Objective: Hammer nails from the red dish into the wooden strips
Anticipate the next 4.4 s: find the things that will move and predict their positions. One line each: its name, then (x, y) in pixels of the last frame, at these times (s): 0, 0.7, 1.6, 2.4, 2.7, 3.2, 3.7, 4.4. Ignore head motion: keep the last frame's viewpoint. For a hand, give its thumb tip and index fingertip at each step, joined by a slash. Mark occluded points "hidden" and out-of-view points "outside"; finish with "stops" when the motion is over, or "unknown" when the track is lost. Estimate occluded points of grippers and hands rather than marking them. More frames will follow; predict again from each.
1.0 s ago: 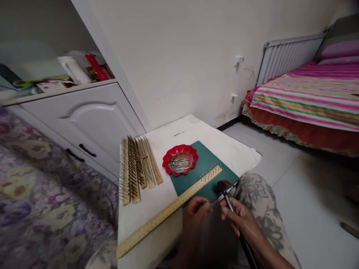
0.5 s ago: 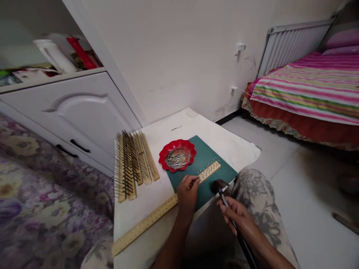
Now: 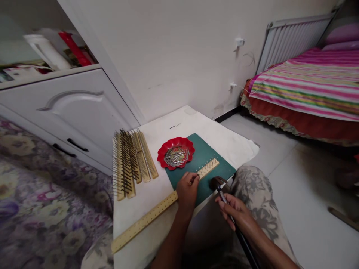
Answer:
claw hammer with black handle: (229, 211) (217, 201) (223, 208) (222, 209) (225, 204) (225, 216) (225, 220) (224, 217)
steel nail: hidden hidden hidden hidden hidden (206, 210) (185, 183) (190, 177)
left hand: (197, 177)/(200, 178) (197, 179)/(199, 183) (177, 169)/(180, 168) (172, 162)/(174, 163) (193, 196)/(196, 199) (203, 211)/(203, 209) (189, 181)/(192, 181) (193, 175)/(196, 176)
right hand: (219, 200)/(217, 203) (206, 185)/(204, 192) (216, 199)/(215, 206) (215, 201)/(215, 208) (212, 199)/(214, 197) (209, 207)/(214, 202) (211, 206)/(213, 208) (215, 206)/(214, 210)

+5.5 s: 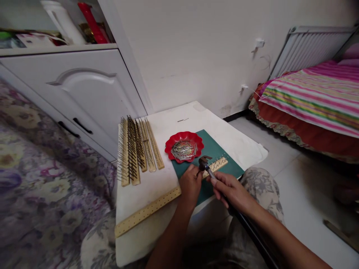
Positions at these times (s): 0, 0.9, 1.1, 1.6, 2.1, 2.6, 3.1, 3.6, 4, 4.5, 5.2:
claw hammer with black handle: (222, 193) (221, 192) (224, 193) (233, 210) (232, 203) (232, 201) (234, 206) (246, 207) (249, 211) (244, 209) (238, 207)
steel nail: hidden hidden hidden hidden hidden hidden (189, 158) (226, 207) (230, 213) (225, 204) (200, 176)
left hand: (201, 172)/(204, 174) (201, 172)/(203, 175) (201, 172)/(203, 176) (203, 172)/(204, 172) (184, 159)/(186, 158) (181, 152)/(180, 154) (188, 162)/(189, 164) (218, 212)/(222, 216) (224, 215)/(226, 218) (217, 200)/(217, 199) (202, 174)/(205, 176)
right hand: (210, 179)/(211, 187) (210, 179)/(209, 186) (217, 181)/(212, 184) (224, 200)/(221, 205) (228, 198)/(223, 204) (228, 198)/(224, 206) (226, 204)/(225, 207) (233, 203)/(233, 200) (237, 211)/(236, 203) (232, 205)/(231, 201) (229, 201)/(227, 201)

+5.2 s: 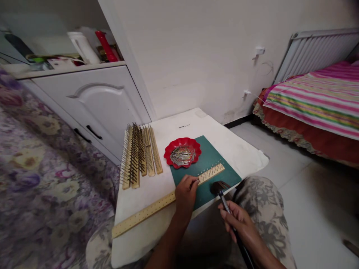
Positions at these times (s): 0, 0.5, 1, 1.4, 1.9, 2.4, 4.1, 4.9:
claw hammer with black handle: (231, 217) (231, 216) (219, 203) (217, 201) (219, 201) (216, 201) hidden (228, 218)
left hand: (197, 181)/(200, 183) (199, 180)/(201, 183) (198, 182)/(201, 186) (197, 182)/(200, 187) (199, 183)/(201, 186) (197, 183)/(198, 188) (182, 159)/(182, 161) (203, 214)/(208, 217)
right hand: (221, 209)/(221, 209) (223, 208)/(219, 207) (210, 195)/(206, 194) (208, 194)/(204, 194) (211, 192)/(207, 192) (208, 194)/(204, 194) unknown

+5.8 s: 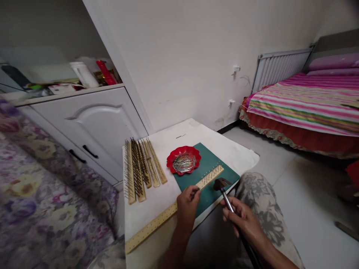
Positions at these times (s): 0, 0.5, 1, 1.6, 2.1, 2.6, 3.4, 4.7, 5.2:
claw hammer with black handle: (233, 213) (232, 211) (229, 206) (215, 196) (222, 202) (222, 212) (221, 209) hidden hidden
steel nail: (196, 192) (196, 183) (196, 182) (196, 183) (197, 182) hidden hidden hidden hidden
left hand: (200, 191)/(202, 192) (199, 181)/(200, 182) (199, 181)/(201, 181) (199, 182)/(200, 184) (198, 183)/(201, 183) (189, 177)/(191, 176) (186, 164)/(187, 166) (185, 161)/(186, 161) (185, 163)/(186, 164)
right hand: (222, 208)/(222, 206) (223, 206)/(221, 205) (221, 202)/(217, 201) (205, 189)/(202, 189) (214, 198)/(211, 198) (215, 211)/(214, 215) (216, 211)/(215, 218) unknown

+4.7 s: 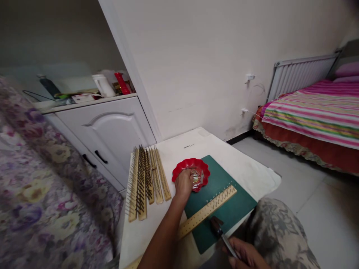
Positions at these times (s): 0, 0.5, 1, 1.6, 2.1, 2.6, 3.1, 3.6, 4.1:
claw hammer with black handle: hidden hidden (237, 254) (246, 247) (247, 244) (247, 248) (247, 248) (235, 238) (232, 234)
steel nail: hidden hidden (187, 186) (229, 244) (231, 245) (203, 213) (205, 211) stops
left hand: (192, 176)/(194, 175) (193, 177)/(194, 179) (190, 188)/(192, 184) (224, 248)/(231, 253) (227, 246)/(225, 244) (208, 210)/(210, 213) (209, 208)/(211, 211) (209, 210)/(211, 213) (208, 210)/(210, 215)

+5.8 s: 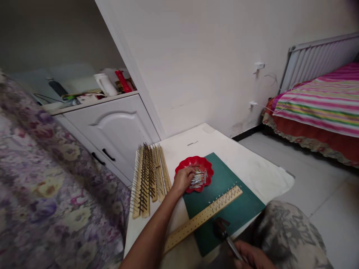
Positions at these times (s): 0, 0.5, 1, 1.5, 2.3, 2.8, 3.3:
claw hammer with black handle: hidden hidden (238, 262) (242, 268) outside (241, 258) (229, 238)
steel nail: hidden hidden (191, 177) (201, 216) (205, 209) stops
left hand: (192, 175)/(195, 175) (192, 182)/(194, 183) (191, 181)/(194, 182) (199, 217)/(204, 219) (208, 208)/(210, 210) (210, 207)/(212, 211) (208, 207)/(210, 213)

